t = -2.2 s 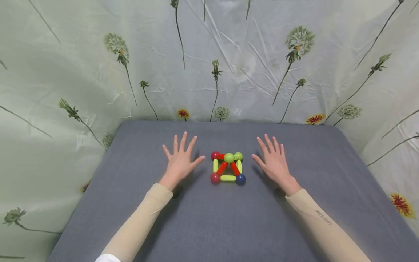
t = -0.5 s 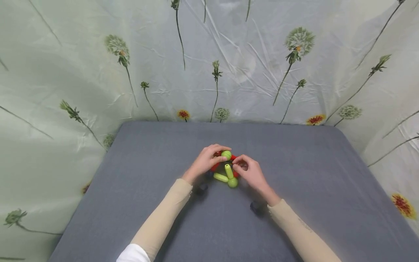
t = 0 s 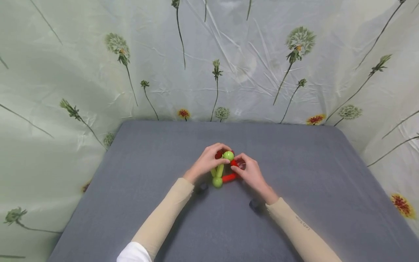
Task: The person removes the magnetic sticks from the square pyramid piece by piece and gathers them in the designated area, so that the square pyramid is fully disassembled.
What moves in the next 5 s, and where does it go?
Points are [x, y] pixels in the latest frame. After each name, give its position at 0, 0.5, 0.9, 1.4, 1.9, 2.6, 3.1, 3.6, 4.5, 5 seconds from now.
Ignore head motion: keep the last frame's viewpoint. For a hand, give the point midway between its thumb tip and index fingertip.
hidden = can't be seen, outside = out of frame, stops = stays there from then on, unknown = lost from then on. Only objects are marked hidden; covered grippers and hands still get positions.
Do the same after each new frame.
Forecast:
green magnetic ball: [228, 156] [229, 162] [229, 156] [216, 144] stops
green magnetic ball: [217, 182] [216, 190] [218, 193] [217, 190] [216, 187] stops
red magnetic ball: [240, 174] [242, 185] [243, 188] stops
red magnetic stick: [218, 164] [220, 162] [221, 166] [221, 164] [223, 162] [222, 162] [220, 155] [187, 141] stops
red magnetic stick: hidden hidden [232, 166] [234, 166] [236, 164] [235, 165] [235, 165] [235, 165] [236, 163] [210, 152]
yellow-green magnetic stick: [220, 171] [220, 178] [221, 180] [221, 178] stops
red magnetic stick: [234, 164] [235, 175] stops
red magnetic stick: [229, 178] [229, 187] [231, 190] [230, 189] stops
left hand: [229, 156] [230, 163] [229, 156] [215, 143] [216, 141] [221, 163] [218, 156] [186, 142] [236, 164] [205, 151]

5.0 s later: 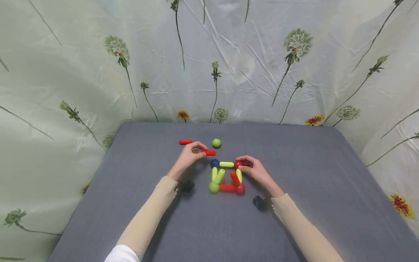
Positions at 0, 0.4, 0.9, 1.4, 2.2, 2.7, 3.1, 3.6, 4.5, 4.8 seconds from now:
red magnetic stick: [209, 153] [186, 146] stops
yellow-green magnetic stick: [219, 176] [219, 176] [219, 176] [220, 175] [185, 149] stops
red magnetic stick: [235, 178] [235, 178] [235, 178] [235, 178] [235, 178] [235, 178] [234, 178] [203, 160] [189, 153] [185, 151]
left hand: [204, 152] [179, 145] [199, 151] [221, 174] [177, 148] [211, 159] [233, 176] [198, 160] [193, 152] [216, 165]

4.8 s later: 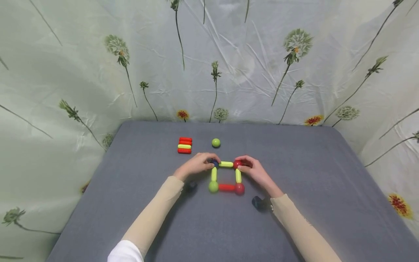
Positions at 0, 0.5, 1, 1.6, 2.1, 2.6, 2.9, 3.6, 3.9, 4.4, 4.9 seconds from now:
blue magnetic ball: [215, 163] [209, 149] [207, 143] stops
yellow-green magnetic stick: [226, 164] [226, 164] [226, 164] [226, 165] [195, 157] [185, 154] stops
yellow-green magnetic stick: [214, 174] [214, 174] [214, 174] [214, 174] [214, 174] [214, 174] [214, 174] [206, 167] [185, 159] stops
left hand: [215, 165] [210, 151] [207, 141] [223, 165] [192, 157] [182, 154] [211, 169] [202, 166] [179, 160] [205, 179] [215, 188]

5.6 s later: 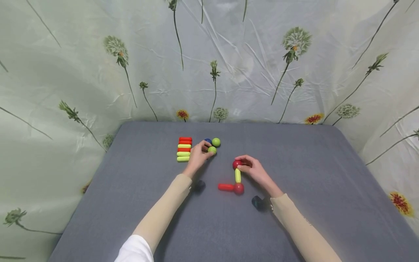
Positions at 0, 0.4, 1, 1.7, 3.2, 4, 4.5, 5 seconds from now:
red magnetic ball: [239, 188] [239, 188] [239, 188] [227, 187] [203, 150] stops
red magnetic ball: [236, 164] [236, 165] [236, 165] [238, 167] [239, 172] [239, 172] [233, 168] [222, 151]
red magnetic stick: [226, 187] [226, 187] [226, 187] [184, 163] [181, 163] stops
yellow-green magnetic stick: [238, 175] [238, 175] [238, 175] [232, 176] [227, 174] [228, 173] [201, 172] [181, 168]
left hand: [210, 150] [219, 171] [225, 187] [180, 164] [202, 149] [225, 173] [198, 173] [177, 168]
right hand: [235, 164] [235, 164] [235, 164] [235, 167] [235, 171] [235, 171] [229, 166] [219, 149]

